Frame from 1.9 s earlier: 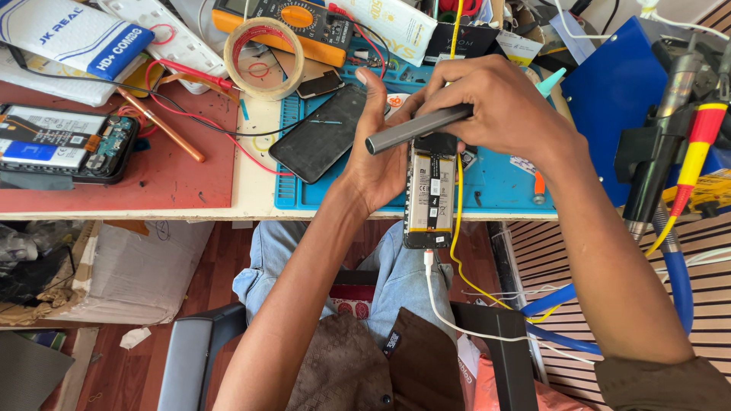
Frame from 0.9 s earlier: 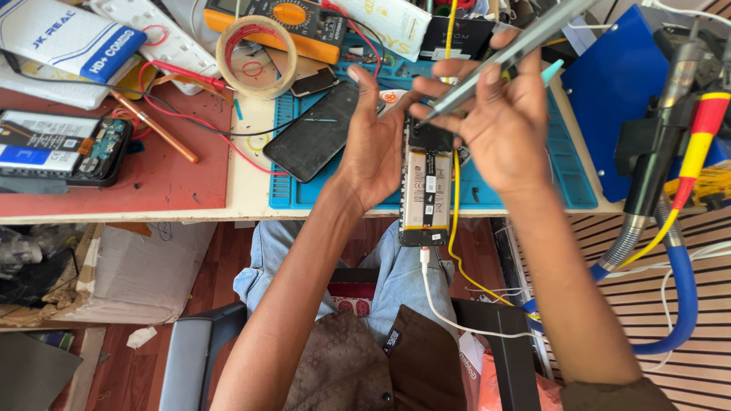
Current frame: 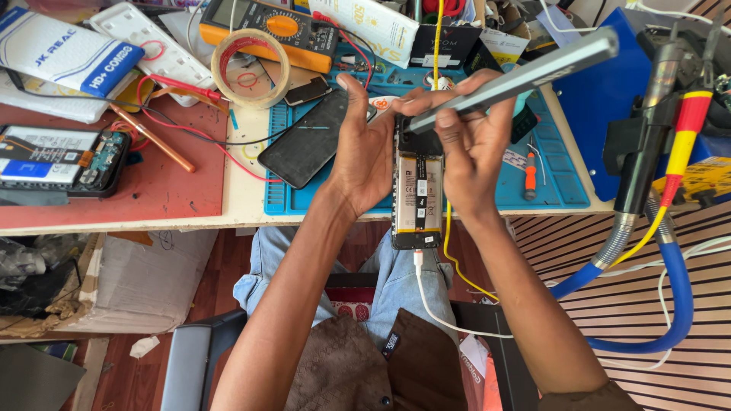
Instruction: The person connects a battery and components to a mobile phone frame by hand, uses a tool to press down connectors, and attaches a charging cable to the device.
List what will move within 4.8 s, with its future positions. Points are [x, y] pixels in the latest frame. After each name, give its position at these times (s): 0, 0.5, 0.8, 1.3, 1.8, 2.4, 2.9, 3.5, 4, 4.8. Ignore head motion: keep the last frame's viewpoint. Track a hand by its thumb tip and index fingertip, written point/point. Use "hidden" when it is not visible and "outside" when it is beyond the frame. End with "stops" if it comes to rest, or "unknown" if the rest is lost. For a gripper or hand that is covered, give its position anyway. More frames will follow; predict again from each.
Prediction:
grey pen-style electric screwdriver: [508, 83] [509, 78] [507, 79] [437, 19] [288, 84] [284, 89] [296, 57] [451, 91] [440, 122] [439, 130]
left hand: [336, 79]/[433, 93] [336, 80]/[436, 93] [336, 79]/[432, 95] [417, 114]/[431, 100] [417, 120]/[428, 99] [409, 106]/[428, 96] [411, 117]/[429, 107] [398, 100]/[426, 99] [401, 101]/[420, 97] [401, 115]/[422, 94]
right hand: [440, 109]/[461, 95] [440, 103]/[463, 87] [437, 106]/[458, 90] [405, 57]/[410, 30] [304, 106]/[314, 77] [307, 118]/[317, 84] [315, 88]/[336, 78] [448, 121]/[446, 120] [436, 140]/[448, 134] [436, 144]/[444, 133]

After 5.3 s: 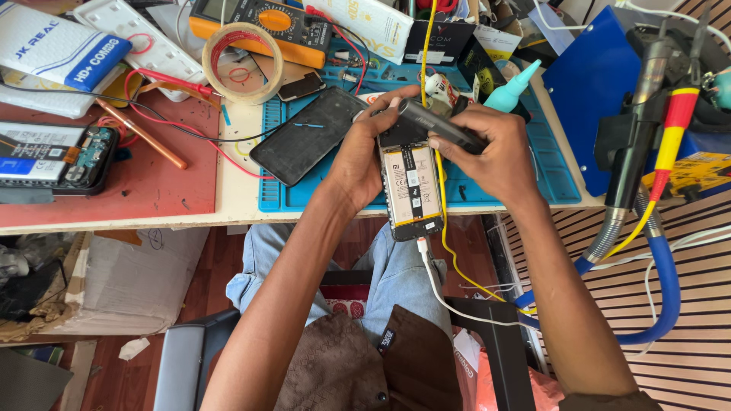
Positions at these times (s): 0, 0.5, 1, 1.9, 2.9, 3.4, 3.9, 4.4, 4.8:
grey pen-style electric screwdriver: [443, 126] [441, 115] [444, 132] [446, 121] [436, 115] [447, 100] [538, 73] [531, 87] [528, 88]
right hand: [433, 144]/[439, 131] [434, 138]/[435, 132] [431, 144]/[437, 135] [433, 145]/[434, 136] [432, 142]/[434, 130] [433, 139]/[434, 127] [494, 102]/[505, 67] [477, 113]/[501, 87] [467, 114]/[490, 93]

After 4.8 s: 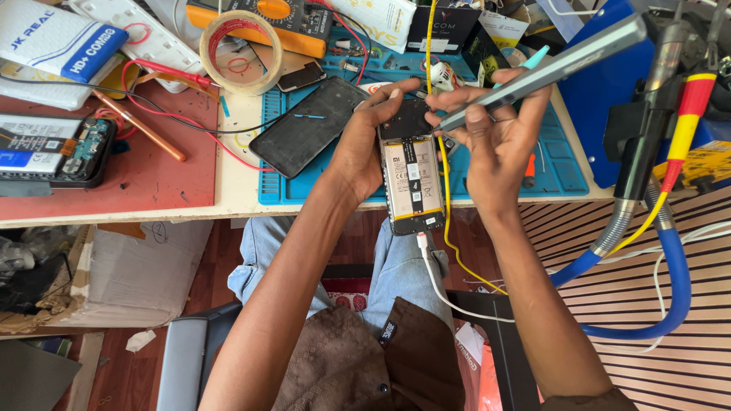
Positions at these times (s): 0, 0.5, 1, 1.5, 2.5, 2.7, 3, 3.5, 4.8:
open phone frame with exposed battery: [410, 169] [410, 171] [413, 172] [416, 180] [414, 172] [415, 171] [414, 175] [384, 180] [410, 152]
grey pen-style electric screwdriver: [539, 75] [520, 75] [499, 39] [279, 89] [383, 46] [431, 28] [469, 82] [471, 115] hidden
left hand: [399, 91]/[420, 83] [400, 92]/[422, 83] [423, 125]/[424, 87] [421, 129]/[421, 106] [423, 118]/[419, 96] [426, 119]/[425, 96] [424, 118]/[421, 98] [384, 112]/[380, 93] [262, 106]/[265, 85]
right hand: [474, 104]/[499, 81] [451, 108]/[474, 93] [445, 86]/[462, 49] [313, 106]/[302, 84] [402, 67]/[406, 37] [432, 77]/[438, 60] [475, 109]/[489, 86] [470, 144]/[484, 120] [415, 156]/[437, 136]

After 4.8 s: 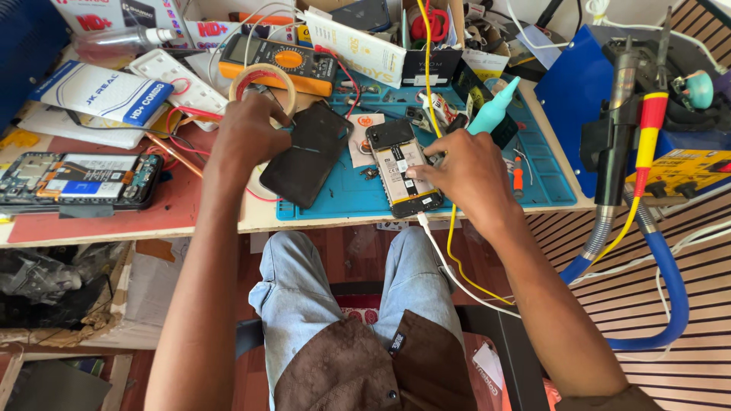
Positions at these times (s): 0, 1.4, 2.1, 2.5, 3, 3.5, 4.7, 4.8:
open phone frame with exposed battery: [403, 168] [402, 203] stops
black phone back cover: [306, 154] [379, 148] [362, 156] [363, 162] [367, 161] [368, 159] [377, 173] [377, 174]
thin blue side button strip: [308, 150] [308, 150] hidden hidden hidden [363, 130] [360, 137] [360, 138]
left hand: [281, 138]/[284, 120] [344, 105]/[363, 89] [346, 126]/[340, 112] [358, 126]/[357, 132] [356, 129]/[357, 133] [342, 120]/[347, 106] [356, 146]/[349, 132] [356, 145]/[348, 132]
right hand: [409, 172]/[427, 154] [416, 157]/[408, 135] [384, 152]/[390, 146] [368, 141]/[376, 133] [378, 131]/[376, 128] [374, 139]/[376, 132] [371, 145]/[384, 142] [370, 147]/[385, 142]

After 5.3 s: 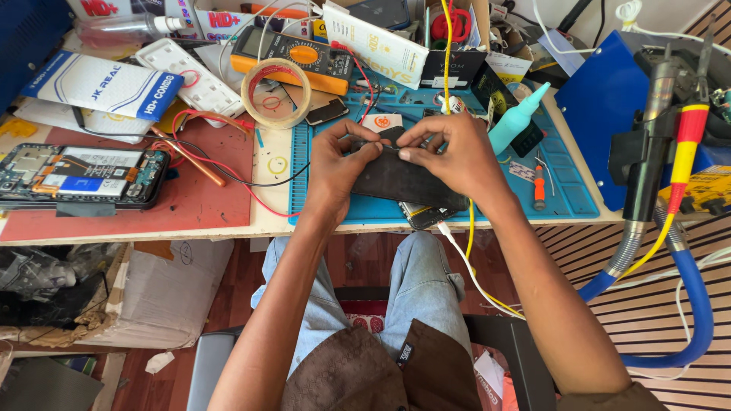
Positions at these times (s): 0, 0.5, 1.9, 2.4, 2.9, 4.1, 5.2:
open phone frame with exposed battery: [423, 212] [423, 212] [423, 212] [423, 212] [423, 212] [395, 157] [428, 129]
black phone back cover: [400, 179] [401, 177] [403, 163] [382, 150] [327, 156] [343, 151] [356, 158]
white charging cable: [482, 291] [482, 291] [482, 291] [482, 291] [447, 233] [461, 344] [461, 344]
left hand: [379, 147]/[377, 140] [380, 149]/[373, 140] [346, 107]/[383, 119] [340, 107]/[369, 100] [280, 105]/[351, 100] [287, 100]/[345, 98] [307, 101]/[357, 103]
right hand: [402, 155]/[404, 143] [406, 155]/[411, 145] [418, 151]/[418, 144] [422, 143]/[416, 138] [439, 236]/[451, 225] [411, 190]/[422, 161] [455, 157]/[402, 128]

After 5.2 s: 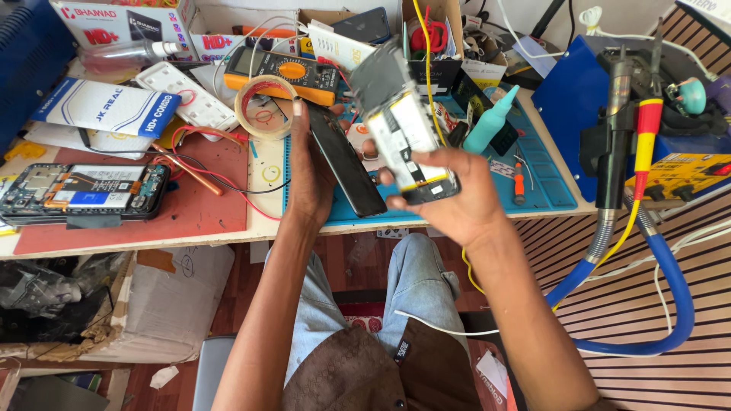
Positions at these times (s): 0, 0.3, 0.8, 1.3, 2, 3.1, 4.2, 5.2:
open phone frame with exposed battery: [402, 128] [405, 138] [379, 123] [371, 134] [353, 156] [375, 137] [389, 151] [391, 141]
black phone back cover: [342, 160] [353, 158] [361, 162] [359, 163] [341, 145] [371, 131] [379, 147] [382, 139]
left hand: [293, 109]/[341, 110] [306, 108]/[343, 111] [320, 109]/[349, 114] [327, 109]/[358, 123] [337, 131]/[345, 103] [353, 142]/[339, 111] [367, 160]/[342, 149] [369, 156]/[359, 139]
right hand: [426, 151]/[380, 130] [401, 151]/[388, 127] [381, 151]/[389, 106] [375, 164]/[374, 120] [349, 187]/[352, 132] [408, 134]/[410, 113] [400, 150]/[410, 135] [425, 139]/[434, 126]

